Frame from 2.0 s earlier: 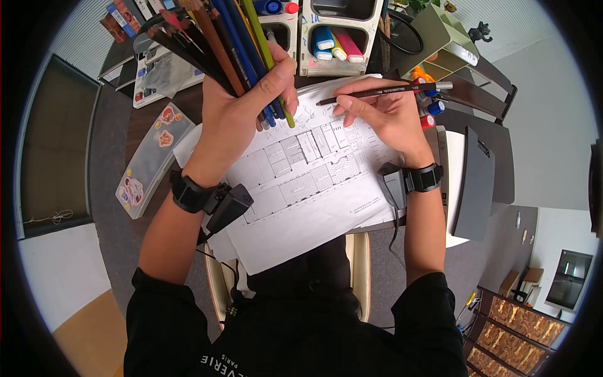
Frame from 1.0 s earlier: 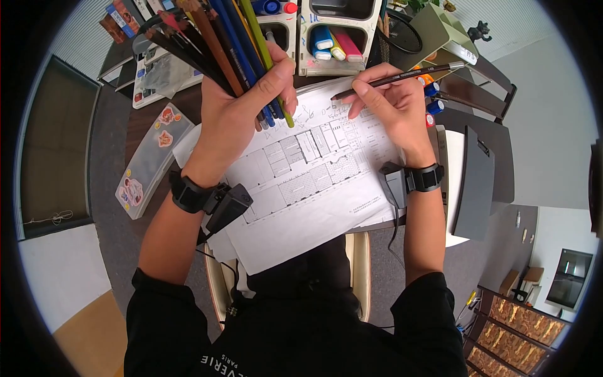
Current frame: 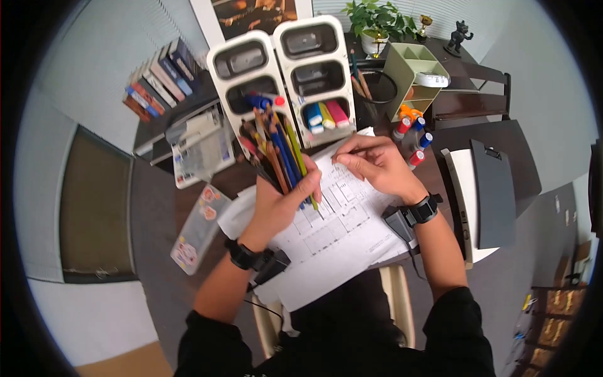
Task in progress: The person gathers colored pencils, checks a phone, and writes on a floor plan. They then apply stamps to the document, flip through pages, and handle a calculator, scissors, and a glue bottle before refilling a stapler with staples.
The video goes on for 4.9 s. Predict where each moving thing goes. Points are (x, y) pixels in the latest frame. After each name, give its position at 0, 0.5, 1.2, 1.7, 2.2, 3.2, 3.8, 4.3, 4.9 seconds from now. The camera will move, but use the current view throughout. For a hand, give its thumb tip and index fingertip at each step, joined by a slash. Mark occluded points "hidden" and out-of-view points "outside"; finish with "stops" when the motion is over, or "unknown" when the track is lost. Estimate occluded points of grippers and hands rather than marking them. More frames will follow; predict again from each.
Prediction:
bunch of colored pencils: (281, 162) (296, 163) (304, 165) (299, 176) (302, 178) (307, 177) (308, 171) (310, 168) (312, 167)
dark brown pencil with silver end: (361, 150) (351, 167) (350, 161) (355, 165) (343, 176) (341, 173) (343, 167) (348, 164) (352, 163)
olive green pencil: (301, 162) (313, 173) (323, 179) (318, 179) (321, 177) (322, 172) (327, 166) (333, 165) (334, 164)
yellow pencil: hidden (303, 159) (313, 159) (300, 162) (308, 164) (316, 164) (321, 163) (326, 163) (328, 163)
left hand: (317, 174)/(313, 167) (330, 183)/(327, 177) (335, 189)/(332, 184) (331, 189)/(328, 180) (336, 195)/(338, 188) (342, 199)/(342, 195) (340, 195)/(340, 192) stops
right hand: (343, 163)/(337, 158) (357, 152)/(338, 125) (347, 165)/(345, 132) (350, 171)/(352, 162) (340, 181)/(340, 172) (338, 191)/(348, 184) (337, 183)/(357, 180) (340, 177)/(362, 178) (339, 180)/(351, 178)

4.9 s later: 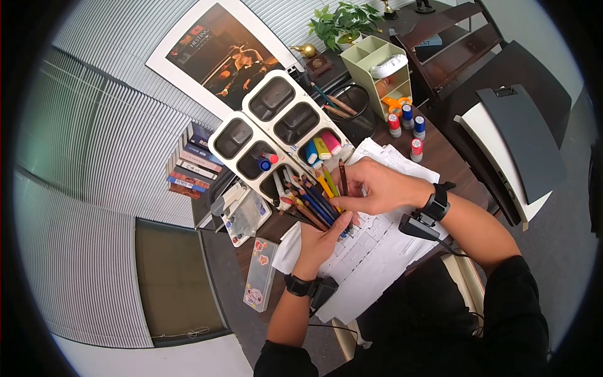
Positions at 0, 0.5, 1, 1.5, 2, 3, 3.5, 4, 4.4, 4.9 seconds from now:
bunch of colored pencils: (317, 201) (317, 201) (318, 200) (314, 200) (306, 199) (303, 200) stops
dark brown pencil with silver end: (344, 186) (344, 184) (344, 183) (340, 183) (341, 184) (321, 65) (327, 77) (316, 88) hidden hidden
olive green pencil: (334, 190) (337, 187) (337, 185) (334, 183) (335, 181) (316, 68) (323, 80) (318, 99) (322, 102) (316, 100)
yellow pencil: (330, 192) (332, 191) (333, 190) (329, 190) (319, 188) (311, 191) stops
left hand: (349, 212)/(349, 208) (349, 213)/(348, 204) (348, 212)/(346, 199) (346, 210)/(346, 204) (338, 205)/(336, 198) (329, 203)/(331, 203) stops
right hand: (337, 205)/(350, 198) (335, 203)/(346, 196) (334, 201)/(347, 193) (333, 197)/(352, 189) (336, 183)/(352, 181) (319, 70)/(328, 63) (327, 77)/(330, 69) (324, 68)/(317, 58) (323, 91)/(313, 88) (302, 110)/(303, 108)

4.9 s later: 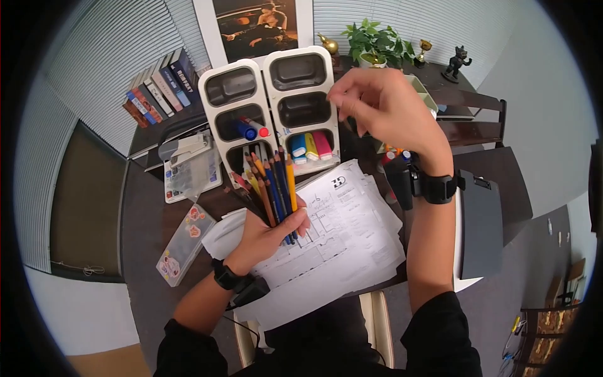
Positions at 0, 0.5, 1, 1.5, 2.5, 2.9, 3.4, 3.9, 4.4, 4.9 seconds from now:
yellow pencil: (292, 187) (288, 189) (369, 65) (362, 88) (343, 93) stops
blue pencil: hidden hidden (280, 189) (281, 189) (279, 192) (277, 188) (321, 95) (366, 94) (345, 109) (345, 109)
right hand: (339, 105)/(339, 103) (290, 184)/(297, 170) (408, 50)/(403, 44) (372, 71)/(372, 63) (290, 180)/(288, 162) (282, 178)/(291, 167) (361, 67)/(364, 67) (376, 76)/(379, 72) (368, 81)/(369, 78) (287, 174)/(291, 162)

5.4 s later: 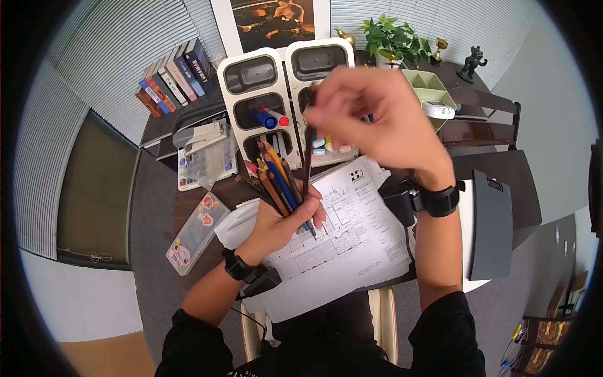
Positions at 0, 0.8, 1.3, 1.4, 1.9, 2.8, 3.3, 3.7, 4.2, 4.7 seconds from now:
bunch of colored pencils: (281, 187) (281, 186) (281, 186) (281, 186) (281, 186) (288, 188) (287, 186) (292, 179) (280, 174) (278, 177)
dark brown pencil: (309, 141) (385, 88) (377, 92) (377, 92) (377, 92) hidden hidden hidden hidden hidden
gray pencil: hidden hidden (299, 184) (299, 184) (299, 184) (303, 188) (297, 189) (313, 159) (358, 137) (414, 112)
orange pencil: (278, 165) (281, 170) (283, 173) (283, 173) (283, 172) (293, 182) (292, 177) (290, 173) (288, 168) (286, 169)
right hand: (315, 122)/(324, 118) (391, 69)/(395, 70) (386, 78)/(387, 78) (387, 78)/(388, 78) (385, 78)/(387, 78) (336, 183)/(337, 174) (301, 188)/(307, 180) (317, 138)/(320, 136) (386, 116)/(384, 111) (426, 109)/(430, 106)

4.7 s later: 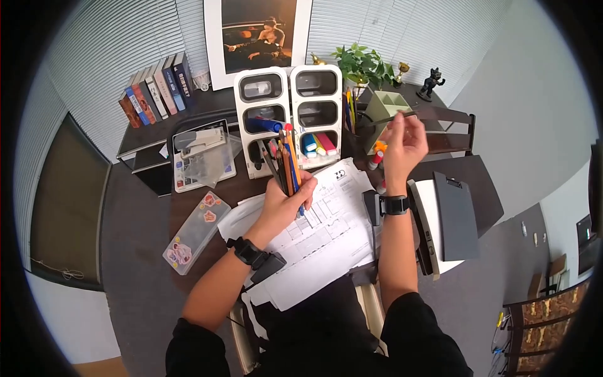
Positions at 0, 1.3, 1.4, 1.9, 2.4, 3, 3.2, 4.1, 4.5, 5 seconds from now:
bunch of colored pencils: (286, 170) (285, 171) (284, 169) (286, 168) (285, 167) (290, 170) (292, 168) (304, 186) (300, 182) (298, 180)
gray pencil: (389, 120) (360, 113) (360, 113) hidden hidden hidden hidden hidden hidden hidden
orange pencil: (293, 163) (293, 160) (293, 160) (294, 160) (294, 158) (292, 163) (294, 162) (351, 172) (391, 99) (342, 121)
blue pencil: hidden hidden hidden hidden hidden hidden hidden (309, 194) (305, 187) (303, 180)
left hand: (314, 182)/(314, 184) (314, 182)/(313, 183) (314, 182)/(313, 184) (315, 182)/(315, 187) (317, 183)/(315, 188) (315, 180)/(313, 183) (317, 184)/(315, 186) (327, 198)/(325, 202) (321, 193)/(319, 198) (319, 191)/(316, 195)
right hand: (397, 117)/(399, 116) (394, 135)/(392, 124) (402, 155)/(401, 144) (396, 284)/(393, 286) (369, 331)/(369, 331) (437, 360)/outside unknown

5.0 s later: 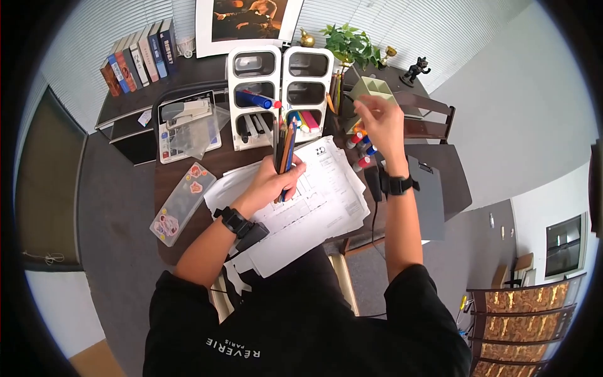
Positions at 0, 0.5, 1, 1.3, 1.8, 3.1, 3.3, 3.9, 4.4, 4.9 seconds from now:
bunch of colored pencils: (285, 156) (287, 157) (279, 148) (280, 148) (280, 149) (292, 153) (299, 167) (309, 170) (311, 176) (297, 160)
orange pencil: (331, 104) (331, 104) (331, 104) (331, 104) (332, 100) (348, 108) stops
blue pencil: (289, 156) (301, 153) (366, 99) (352, 97) hidden hidden hidden hidden hidden hidden
black pencil: hidden hidden hidden hidden hidden hidden hidden (323, 173) (330, 183) (367, 193)
left hand: (304, 167)/(300, 171) (306, 168)/(304, 173) (296, 156)/(296, 167) (297, 157)/(296, 168) (298, 157)/(297, 168) (306, 172)/(301, 176) (311, 184)/(307, 183) (316, 189)/(310, 193) (316, 197)/(314, 199) (310, 176)/(307, 185)
right hand: (357, 105)/(361, 99) (296, 152)/(304, 155) (375, 88)/(373, 89) (358, 89)/(363, 82) (328, 109)/(338, 100) (322, 203)/(322, 201) (323, 201)/(321, 195) (319, 198)/(317, 193) (320, 198)/(322, 179) (359, 190)/(363, 185)

